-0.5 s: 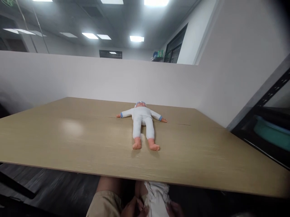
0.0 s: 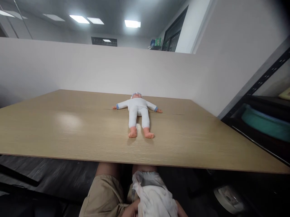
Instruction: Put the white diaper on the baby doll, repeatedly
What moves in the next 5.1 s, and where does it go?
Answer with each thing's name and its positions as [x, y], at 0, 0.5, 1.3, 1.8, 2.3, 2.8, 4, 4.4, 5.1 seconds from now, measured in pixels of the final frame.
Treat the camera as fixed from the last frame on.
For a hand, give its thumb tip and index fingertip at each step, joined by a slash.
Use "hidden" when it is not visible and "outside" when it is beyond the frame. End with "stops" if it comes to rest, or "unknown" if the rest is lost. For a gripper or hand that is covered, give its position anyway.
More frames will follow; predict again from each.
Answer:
baby doll in white outfit: [138, 108] [138, 108] [138, 108] [138, 108] [138, 109] [137, 105] [133, 97] [135, 99] [137, 107]
white diaper: [153, 196] [143, 167] [143, 177] [141, 172] [138, 157] [136, 146] [136, 122] [136, 118] [136, 118]
left hand: outside/[151, 205] [137, 193]/[142, 181] [138, 195]/[136, 186] [123, 131]/[132, 123] [137, 133]/[148, 132] [146, 118]/[151, 115] [145, 101]/[146, 98] [146, 107]/[149, 103] [119, 128]/[132, 123]

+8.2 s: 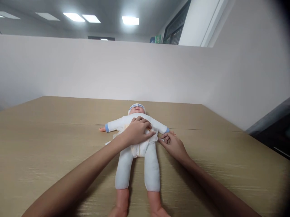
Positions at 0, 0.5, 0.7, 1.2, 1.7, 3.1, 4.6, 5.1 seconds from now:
left hand: [155, 131]/[153, 129] [156, 138]/[153, 129] [155, 139]/[153, 129] [156, 139]/[152, 129] [153, 139]/[151, 129] [115, 129]/[108, 137] [133, 159]/[132, 162] [139, 157]/[130, 154]
right hand: [159, 138]/[163, 139] [160, 140]/[166, 140] [160, 140]/[166, 143] [159, 126]/[163, 133] [149, 128]/[150, 129] [126, 134]/[125, 129] [140, 163]/[136, 160] [146, 157]/[147, 158]

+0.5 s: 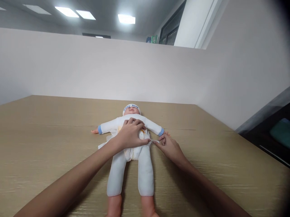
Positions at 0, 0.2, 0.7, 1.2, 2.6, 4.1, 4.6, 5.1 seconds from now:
white diaper: [133, 146] [133, 146] [133, 147] [133, 147] [129, 144] [131, 141] [133, 144] [133, 144]
left hand: [149, 140]/[147, 130] [149, 141]/[147, 130] [150, 141]/[146, 130] [147, 141]/[145, 130] [108, 131]/[100, 140] [125, 163]/[124, 166] [132, 159]/[123, 157] [128, 157]/[128, 157]
right hand: [154, 141]/[160, 141] [154, 141]/[160, 143] [153, 127]/[157, 134] [143, 130]/[144, 130] [119, 136]/[119, 131] [132, 167]/[129, 164] [139, 160]/[141, 160] [138, 168]/[135, 158]

